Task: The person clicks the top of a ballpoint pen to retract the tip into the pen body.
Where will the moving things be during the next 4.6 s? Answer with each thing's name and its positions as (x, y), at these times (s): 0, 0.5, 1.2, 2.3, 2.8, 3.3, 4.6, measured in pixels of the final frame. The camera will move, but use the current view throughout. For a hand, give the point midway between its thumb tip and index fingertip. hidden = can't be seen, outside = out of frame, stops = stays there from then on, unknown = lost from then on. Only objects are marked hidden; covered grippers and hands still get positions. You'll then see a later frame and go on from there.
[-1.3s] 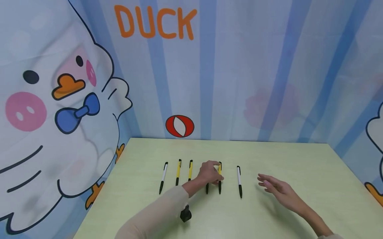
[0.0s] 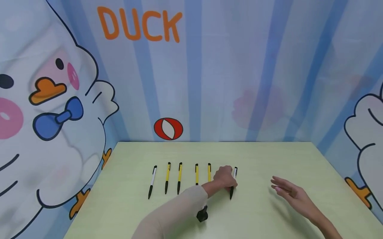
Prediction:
white ballpoint pen with black grip: (234, 183) (234, 181) (206, 183) (206, 183) (210, 184) (211, 183) (212, 180)
left hand: (230, 176) (232, 172) (205, 171) (205, 171) (208, 171) (209, 170) (211, 169)
right hand: (267, 178) (262, 177) (250, 175) (224, 169) (211, 170) (210, 170) (211, 167)

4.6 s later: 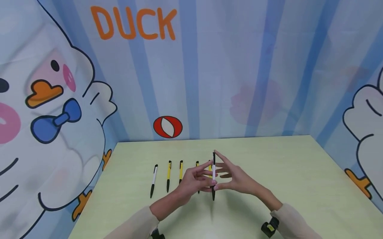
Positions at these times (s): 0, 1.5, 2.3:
white ballpoint pen with black grip: (214, 177) (209, 177) (225, 173)
left hand: (212, 166) (209, 167) (223, 165)
right hand: (212, 164) (239, 169) (245, 168)

